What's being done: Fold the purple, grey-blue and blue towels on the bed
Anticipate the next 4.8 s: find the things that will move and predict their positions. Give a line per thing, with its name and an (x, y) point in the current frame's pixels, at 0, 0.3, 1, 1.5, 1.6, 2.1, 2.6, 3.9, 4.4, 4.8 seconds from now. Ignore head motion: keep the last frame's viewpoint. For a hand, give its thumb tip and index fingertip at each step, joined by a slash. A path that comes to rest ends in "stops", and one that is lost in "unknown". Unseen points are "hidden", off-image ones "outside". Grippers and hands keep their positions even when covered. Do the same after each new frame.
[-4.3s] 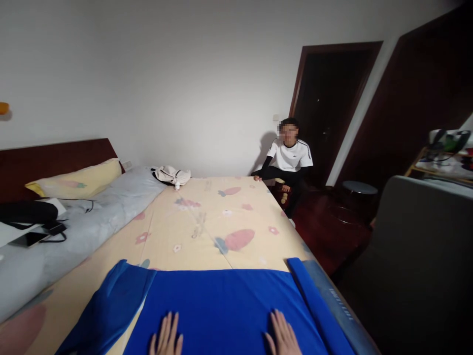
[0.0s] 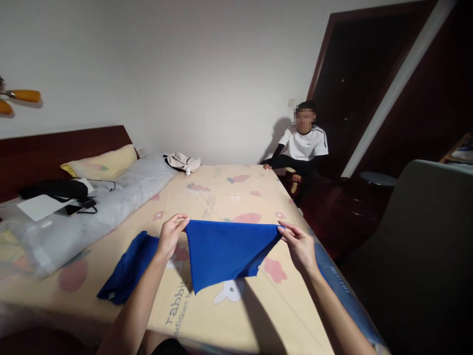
royal blue towel: (228, 250) (231, 256) (234, 212) (237, 268) (238, 274) (238, 287) stops
left hand: (190, 218)/(188, 218) (190, 226)/(189, 221) (200, 193)/(198, 189) (201, 296)/(205, 300) (199, 307)/(203, 311) (218, 312)/(224, 304) (211, 315)/(214, 295) (223, 268)/(224, 255) (225, 255)/(227, 243) (217, 248)/(215, 239)
right hand: (279, 227)/(278, 221) (281, 228)/(279, 225) (273, 195)/(273, 198) (274, 303)/(275, 308) (275, 315)/(275, 318) (271, 318)/(265, 307) (266, 329)/(268, 305) (243, 274)/(244, 260) (237, 260)/(236, 248) (250, 250)/(255, 241)

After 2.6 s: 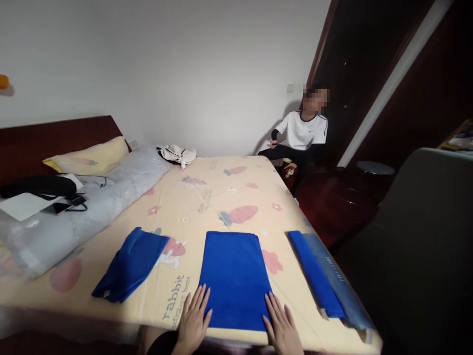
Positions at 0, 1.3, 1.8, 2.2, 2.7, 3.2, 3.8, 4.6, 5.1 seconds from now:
royal blue towel: (234, 279) (234, 279) (234, 279) (234, 279) (234, 279) (234, 279) (235, 276) (234, 270) (234, 269)
left hand: (207, 308)/(211, 289) (219, 262)/(220, 249) (222, 249)/(223, 237) (214, 242)/(211, 233) (232, 308)/(235, 289) (196, 325)/(208, 311) (194, 312)/(197, 313) (195, 293)/(201, 286) (222, 294)/(223, 283)
right hand: (262, 318)/(264, 296) (240, 266)/(240, 253) (233, 254)/(233, 242) (246, 243)/(251, 234) (243, 317)/(240, 294) (273, 333)/(262, 315) (278, 319)/(275, 318) (276, 303)/(271, 293) (248, 299)/(245, 297)

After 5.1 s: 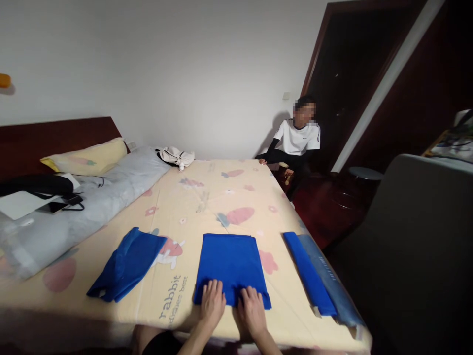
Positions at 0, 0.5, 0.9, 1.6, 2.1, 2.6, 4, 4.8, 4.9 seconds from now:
royal blue towel: (231, 270) (231, 273) (231, 270) (231, 279) (231, 277) (231, 278) (231, 286) (229, 290) (230, 290)
left hand: (219, 294)/(220, 283) (191, 308)/(201, 297) (192, 302)/(202, 297) (192, 298)/(196, 290) (218, 308)/(224, 294) (195, 305)/(207, 292) (195, 309)/(209, 290) (193, 289)/(198, 277) (201, 293)/(207, 277)
right hand: (244, 298)/(241, 296) (266, 318)/(259, 301) (269, 307)/(261, 302) (268, 301)/(265, 291) (245, 312)/(239, 298) (266, 310)/(256, 296) (266, 317)/(254, 298) (262, 294)/(262, 283) (256, 299)/(252, 285)

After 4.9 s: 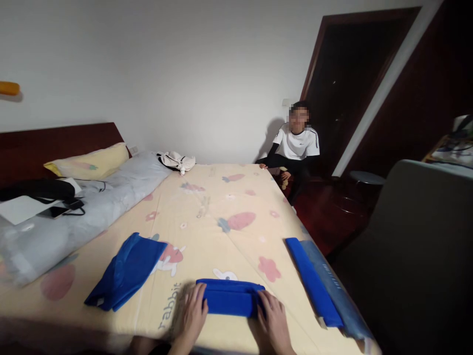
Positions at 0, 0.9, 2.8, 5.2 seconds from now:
royal blue towel: (231, 298) (227, 277) (298, 264) (319, 273)
grey-blue towel: (128, 271) (128, 271) (128, 271) (193, 281)
left hand: (201, 301)/(208, 284) (201, 273)/(202, 266) (222, 324)/(226, 290) (229, 294)/(231, 297)
right hand: (258, 307)/(254, 292) (259, 280)/(254, 271) (307, 237)/(300, 237) (248, 289)/(243, 291)

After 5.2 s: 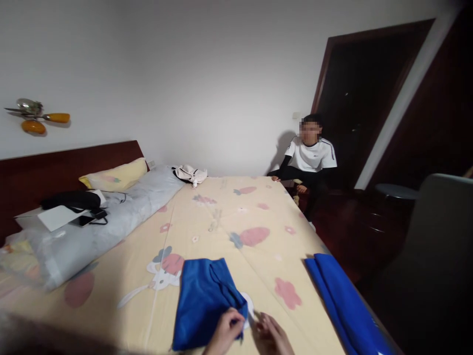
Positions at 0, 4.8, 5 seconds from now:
grey-blue towel: (205, 301) (238, 306) (238, 306)
left hand: (243, 320)/(245, 324) (170, 335)/(168, 315) (182, 326)/(183, 307)

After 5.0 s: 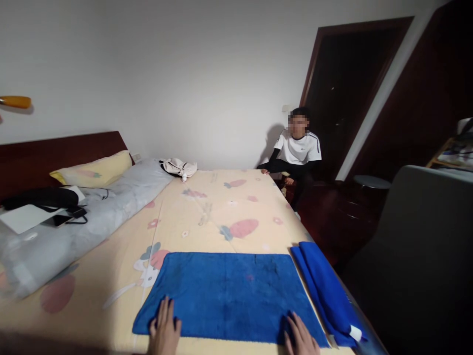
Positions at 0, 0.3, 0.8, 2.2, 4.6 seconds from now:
left hand: (172, 319)/(173, 301) (224, 320)/(231, 296) (156, 322)/(157, 305) (220, 274)/(222, 261) (228, 256)/(227, 253)
right hand: (285, 334)/(284, 317) (241, 315)/(236, 299) (293, 336)/(290, 317) (231, 278)/(230, 266) unknown

